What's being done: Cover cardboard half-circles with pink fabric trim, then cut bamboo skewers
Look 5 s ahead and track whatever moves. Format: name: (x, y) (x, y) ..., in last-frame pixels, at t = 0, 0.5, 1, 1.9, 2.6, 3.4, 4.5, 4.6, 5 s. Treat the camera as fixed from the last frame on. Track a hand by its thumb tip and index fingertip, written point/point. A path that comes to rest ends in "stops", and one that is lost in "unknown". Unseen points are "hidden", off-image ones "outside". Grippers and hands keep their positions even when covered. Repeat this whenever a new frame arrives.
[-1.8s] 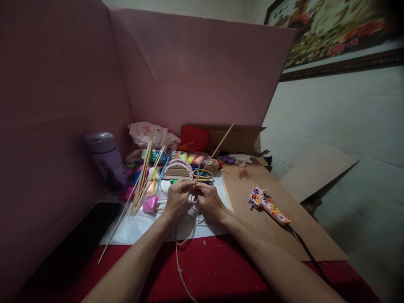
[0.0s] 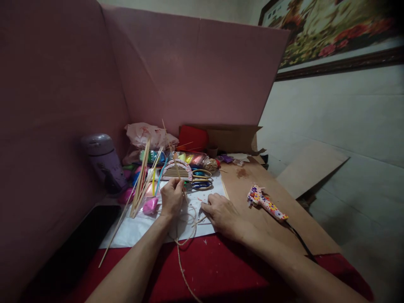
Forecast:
bamboo skewer: (175, 162) (176, 162) (174, 162) (174, 162) (174, 161) (222, 178) (211, 211) (211, 212) (214, 211)
left hand: (184, 180)/(185, 185) (184, 180)/(185, 186) (183, 179)/(184, 185) (182, 179)/(184, 186) (182, 179)/(184, 185) (207, 198)/(203, 203) (185, 217)/(189, 219) stops
right hand: (206, 211)/(205, 211) (206, 213)/(204, 214) (203, 211)/(202, 210) (203, 213)/(201, 212) (213, 218)/(205, 222) (218, 238)/(212, 236) (189, 242)/(184, 239) (189, 259)/(182, 253) (198, 247)/(196, 234)

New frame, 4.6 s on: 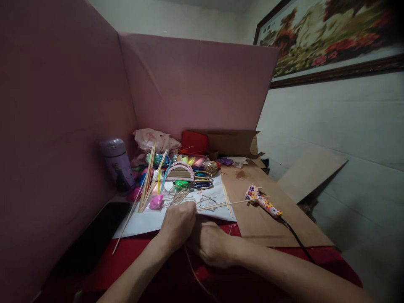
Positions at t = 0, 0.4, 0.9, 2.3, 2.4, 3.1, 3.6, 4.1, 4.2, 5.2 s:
bamboo skewer: (211, 207) (214, 206) (217, 210) (189, 162) (190, 164) (197, 161) (197, 160) (199, 159) (199, 159) (193, 160)
left hand: (188, 211)/(192, 214) (189, 209)/(192, 212) (189, 213)/(192, 217) (199, 174)/(199, 184) (200, 178)/(200, 188) (201, 188)/(202, 195) (197, 193)/(201, 193) (202, 169)/(203, 170) (202, 169)/(203, 170) (198, 174)/(198, 174)
right hand: (192, 247)/(186, 243) (199, 237)/(198, 227) (197, 243)/(198, 233) (204, 199)/(207, 204) (205, 191)/(207, 197) (203, 186)/(203, 192) (197, 182)/(199, 190) (196, 180)/(197, 190) (196, 180)/(197, 190) (203, 182)/(199, 178)

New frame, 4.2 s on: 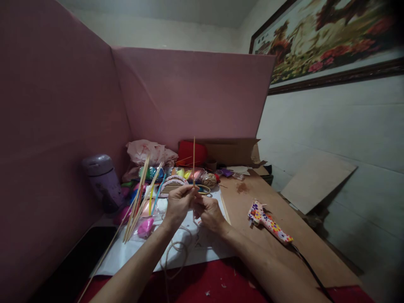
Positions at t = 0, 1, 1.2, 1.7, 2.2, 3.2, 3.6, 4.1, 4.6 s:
bamboo skewer: (194, 175) (187, 178) (174, 180) (189, 179) (180, 178) (180, 177) (180, 175) (186, 175) (190, 170)
gold-handled scissors: (201, 189) (201, 189) (201, 189) (201, 189) (201, 189) (198, 195) (220, 185) (223, 181) (216, 191)
dark blue utility knife: hidden hidden hidden (195, 207) (219, 199) (212, 194) stops
left hand: (197, 188)/(199, 189) (193, 195)/(193, 194) (185, 192)/(186, 192) (190, 196)/(191, 194) (186, 191)/(187, 190) (186, 192)/(187, 190) (187, 187)/(188, 190) (191, 186)/(190, 192) (193, 184)/(191, 193)
right hand: (191, 201)/(192, 212) (201, 199)/(196, 194) (196, 200)/(193, 197) (199, 205)/(195, 203) (217, 194)/(219, 197) (208, 197)/(196, 188) (236, 186)/(220, 181) (217, 172)/(218, 182) (208, 196)/(209, 186)

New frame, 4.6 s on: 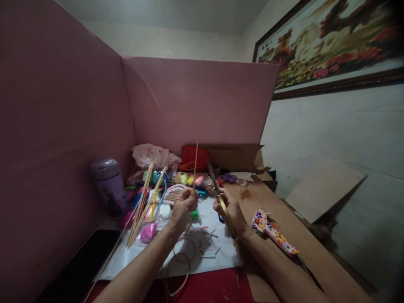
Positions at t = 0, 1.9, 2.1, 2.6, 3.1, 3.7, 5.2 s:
bamboo skewer: (194, 177) (197, 190) (197, 190) (199, 188) (197, 189) stops
gold-handled scissors: (220, 199) (203, 210) (203, 210) (206, 209) (205, 212) stops
left hand: (197, 190)/(195, 199) (192, 199)/(188, 206) (192, 199)/(190, 207) (192, 201)/(192, 203) (192, 198)/(187, 208) stops
right hand: (212, 203)/(213, 192) (202, 225)/(202, 215) (200, 225)/(204, 219) (201, 221)/(206, 218) (199, 224)/(200, 215) (198, 223)/(204, 220) (197, 224)/(198, 212)

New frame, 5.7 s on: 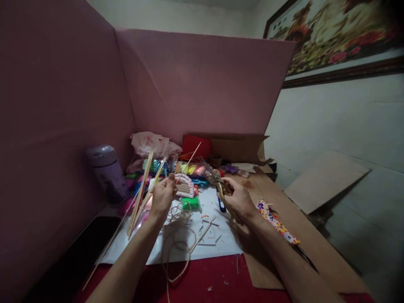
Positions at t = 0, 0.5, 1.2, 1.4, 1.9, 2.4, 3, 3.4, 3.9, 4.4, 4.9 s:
bamboo skewer: (186, 166) (193, 173) (219, 189) (219, 189) (213, 215) (227, 191) (229, 192) (198, 218) (229, 206) hidden hidden
short cut bamboo stick: hidden hidden hidden hidden hidden (188, 196) (170, 179) (184, 188) (177, 188) (198, 201) (211, 195)
gold-handled scissors: (220, 185) (201, 201) (203, 205) stops
left hand: (178, 174)/(180, 184) (187, 181)/(190, 186) (204, 196)/(201, 208) (203, 196)/(199, 210) (201, 195)/(198, 207) (198, 191)/(200, 194) (172, 181)/(178, 184) (187, 182)/(187, 186) (182, 180)/(182, 184) (196, 186)/(197, 195) (163, 184)/(165, 182)
right hand: (219, 194)/(217, 181) (208, 207)/(203, 196) (215, 188)/(214, 191) (215, 190)/(213, 193) (206, 207)/(203, 206) (225, 186)/(226, 190) (227, 181)/(224, 184) (196, 215)/(197, 222) (227, 197)/(228, 205) (202, 208)/(204, 216) (209, 199)/(210, 207)

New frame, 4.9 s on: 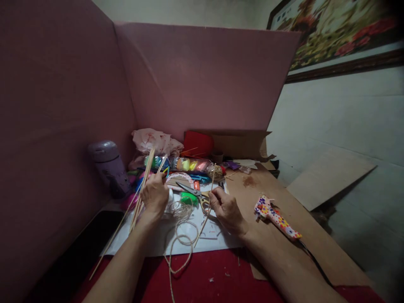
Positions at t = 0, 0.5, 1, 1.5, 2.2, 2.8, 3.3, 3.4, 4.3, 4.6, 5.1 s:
short cut bamboo stick: (211, 189) (207, 195) (205, 197) (209, 191) (216, 185) (207, 195) (213, 189) (211, 191) (206, 192) (202, 195) (199, 196)
long bamboo skewer: hidden (148, 175) (186, 169) (184, 191) (178, 163) (168, 164) (199, 167) (199, 167) (203, 167) (203, 168) (197, 179)
left hand: (164, 179)/(166, 178) (152, 181)/(152, 181) (188, 180)/(187, 184) (187, 189)/(185, 195) (189, 180)/(187, 182) (184, 177)/(180, 180) (201, 195)/(198, 198) (201, 195)/(198, 198) (208, 200)/(202, 199) (209, 205)/(201, 201) (203, 187)/(203, 193)
right hand: (210, 194)/(211, 201) (206, 199)/(209, 207) (206, 200)/(207, 208) (209, 196)/(211, 203) (210, 195)/(210, 195) (200, 207)/(198, 211) (208, 196)/(209, 198) (206, 199)/(206, 200) (202, 203)/(199, 205) (201, 205)/(198, 209) (199, 205)/(198, 212)

